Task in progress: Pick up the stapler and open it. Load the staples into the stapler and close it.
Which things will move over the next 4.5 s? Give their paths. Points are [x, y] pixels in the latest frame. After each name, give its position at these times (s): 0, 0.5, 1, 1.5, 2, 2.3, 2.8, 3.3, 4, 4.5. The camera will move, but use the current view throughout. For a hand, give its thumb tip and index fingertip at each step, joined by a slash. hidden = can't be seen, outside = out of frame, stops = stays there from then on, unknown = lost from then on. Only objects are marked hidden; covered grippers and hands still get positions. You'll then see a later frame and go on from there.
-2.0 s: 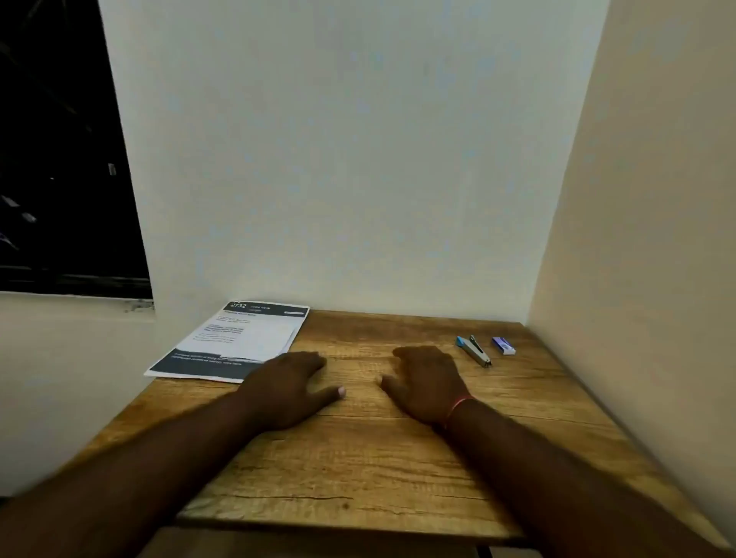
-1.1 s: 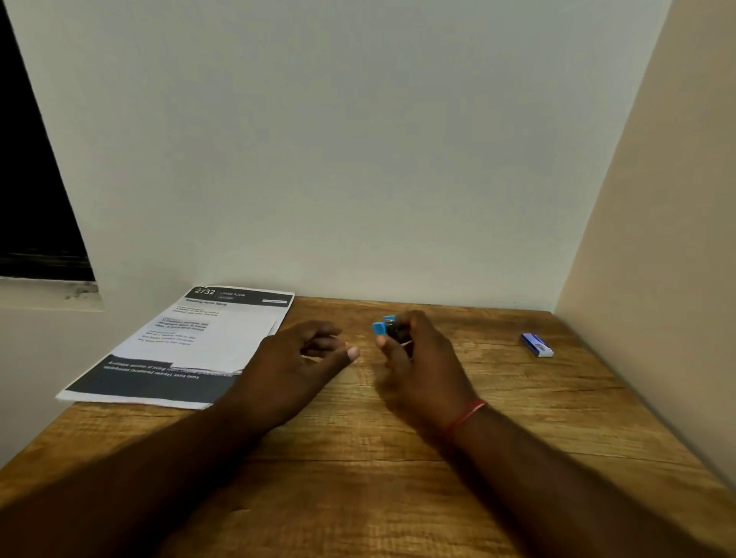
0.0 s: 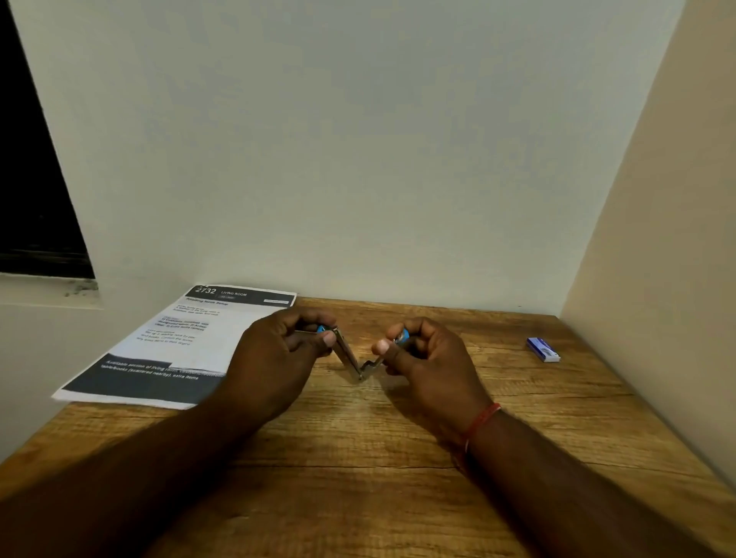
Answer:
blue and silver stapler: [360, 362] [350, 373] [361, 380] [364, 382] [367, 381] [376, 377] [380, 385] [373, 391] [377, 390] [390, 379]
left hand: [331, 337]/[332, 321] [337, 343]/[335, 318] [360, 359]/[349, 326] [365, 359]/[357, 337] [369, 355]/[360, 336] [354, 355]/[347, 342] [357, 411]/[373, 365] [377, 407]/[397, 335] [377, 405]/[394, 359] [380, 395]/[379, 370]
right hand: [381, 346]/[390, 339] [370, 384]/[383, 378] [369, 356]/[362, 347] [366, 355]/[365, 357] [367, 350]/[371, 354] [391, 342]/[387, 346] [403, 344]/[396, 344] stops

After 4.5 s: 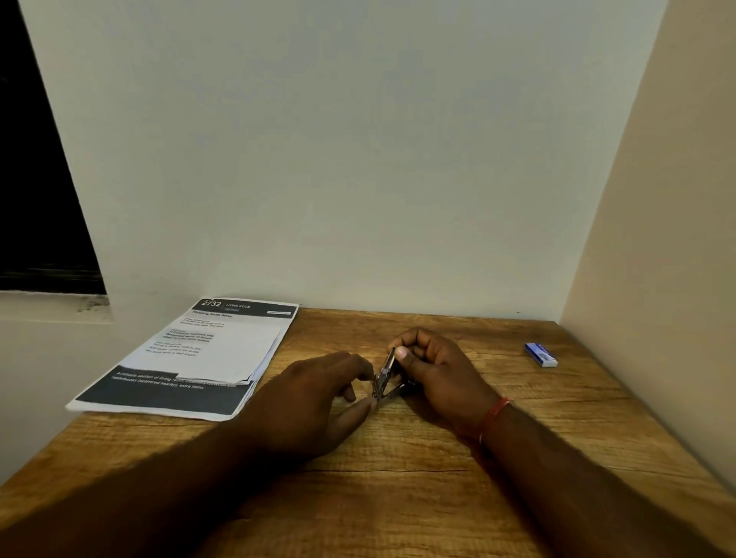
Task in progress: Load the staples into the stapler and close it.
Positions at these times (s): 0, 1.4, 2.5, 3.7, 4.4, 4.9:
blue and silver stapler: [384, 385] [367, 389] [346, 366] [350, 367] [369, 359] [367, 380]
left hand: [376, 402]/[375, 378] [364, 407]/[353, 389] [346, 383]/[356, 349] [341, 357]/[346, 360] [347, 355]/[348, 378] [344, 371]/[350, 380]
right hand: [400, 354]/[392, 356] [388, 360]/[393, 362] [386, 366]/[392, 356] [385, 359]/[377, 351] [385, 364]/[375, 343] [398, 372]/[394, 370]

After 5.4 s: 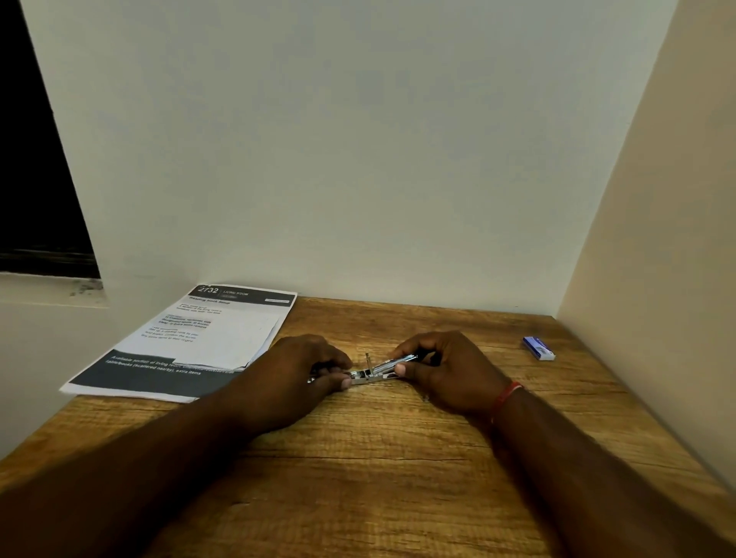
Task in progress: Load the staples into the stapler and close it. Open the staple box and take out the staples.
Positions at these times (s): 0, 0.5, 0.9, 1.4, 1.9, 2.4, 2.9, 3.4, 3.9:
blue and silver stapler: [373, 373] [348, 379] stops
small blue staple box: [538, 347] [533, 343] [392, 325] [368, 354] [360, 364] [344, 409] [341, 422] stops
left hand: [349, 379]/[353, 365] [354, 377]/[350, 334] [350, 333]/[336, 334] [351, 343]/[350, 356] [357, 392]/[353, 356] [330, 429]/[328, 402] [324, 437]/[321, 411] [330, 439]/[325, 414] [332, 438]/[326, 415]
right hand: [398, 367]/[392, 361] [523, 351]/[559, 354] [394, 338]/[400, 321] [364, 365]/[370, 342] [359, 380]/[358, 351] [373, 426]/[359, 376] [375, 421]/[366, 400] [374, 418]/[365, 411] [373, 420]/[363, 415]

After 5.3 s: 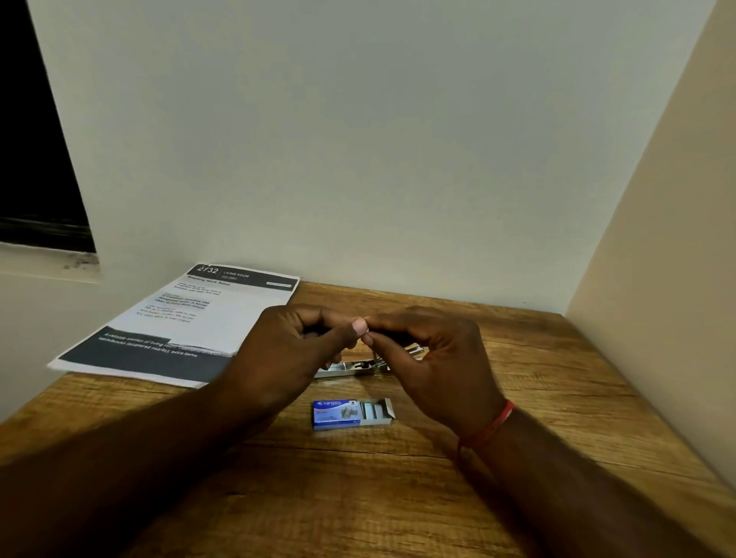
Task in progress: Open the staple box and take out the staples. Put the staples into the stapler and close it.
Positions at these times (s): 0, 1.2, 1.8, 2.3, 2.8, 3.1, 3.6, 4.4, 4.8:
left hand: [356, 321]/[360, 338] [343, 374]/[354, 359] [346, 362]/[357, 346] [346, 363]/[355, 345] [344, 362]/[353, 344] [338, 362]/[347, 343] [335, 362]/[344, 346] [357, 356]/[362, 336] [365, 365]/[372, 359]
right hand: [376, 335]/[370, 318] [394, 364]/[393, 361] [399, 362]/[391, 346] [398, 370]/[387, 357] [402, 369]/[392, 362] [402, 366]/[393, 356] [412, 358]/[405, 349] [401, 359]/[394, 352] [390, 361]/[382, 356]

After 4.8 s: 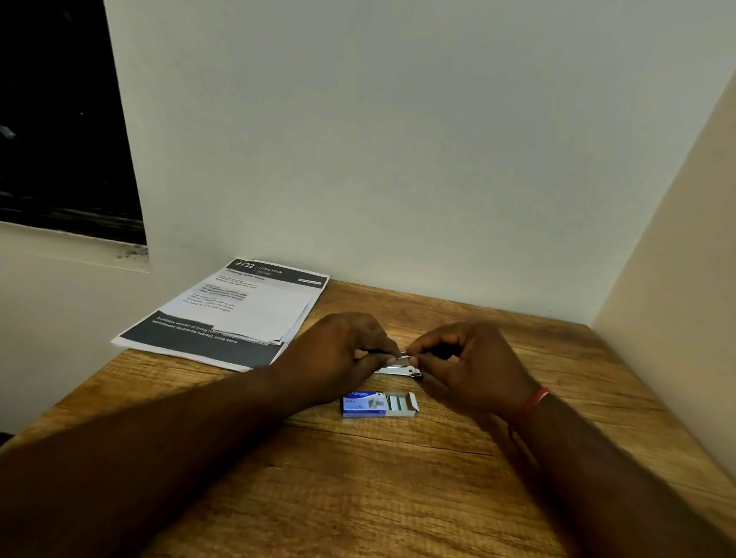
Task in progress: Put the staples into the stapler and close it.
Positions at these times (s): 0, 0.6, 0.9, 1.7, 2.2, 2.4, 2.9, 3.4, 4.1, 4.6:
small blue staple box: [378, 405] [378, 405] [378, 405] [378, 405] [378, 405] [378, 405] [373, 404] [379, 403] [376, 390] [374, 388]
small piece of staples: hidden hidden hidden hidden [453, 389] [452, 389] [390, 397] hidden hidden hidden
left hand: [392, 360]/[399, 354] [385, 363]/[399, 352] [389, 363]/[400, 351] [382, 362]/[391, 342] [377, 353]/[378, 314] [376, 349]/[376, 321] [365, 423]/[367, 387] [364, 417]/[361, 389] [369, 405]/[361, 382] [374, 403]/[368, 383]
right hand: [416, 358]/[409, 352] [413, 361]/[410, 325] [414, 360]/[410, 329] [420, 356]/[414, 359] [467, 366]/[468, 360] [457, 393]/[453, 379] [398, 394]/[393, 385] [407, 384]/[401, 372] [412, 397]/[407, 380] [403, 396]/[400, 382]

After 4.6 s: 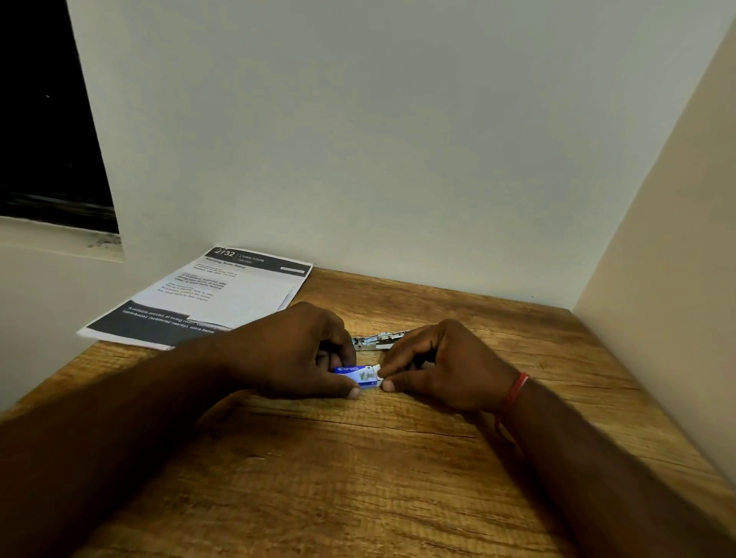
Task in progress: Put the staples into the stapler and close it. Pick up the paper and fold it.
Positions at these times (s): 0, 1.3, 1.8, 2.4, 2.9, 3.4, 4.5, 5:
small blue staple box: [359, 376] [429, 324] [558, 336] [566, 339] stops
small white paper: [231, 298] hidden [252, 299] [304, 255] [373, 278] [384, 268] [383, 259] [382, 263]
left hand: [358, 391]/[352, 371] [317, 277]/[299, 275] [264, 303]/[211, 304] [281, 240]/[284, 250] [337, 273]/[343, 277] [339, 275]/[345, 281] [350, 283]/[348, 289] [349, 276]/[350, 282]
right hand: [387, 383]/[385, 370] [434, 335]/[440, 324] [554, 347]/[589, 353] [458, 279]/[461, 281] [403, 296]/[395, 308] [411, 295]/[402, 302] [408, 293]/[413, 298] [402, 306]/[424, 301]

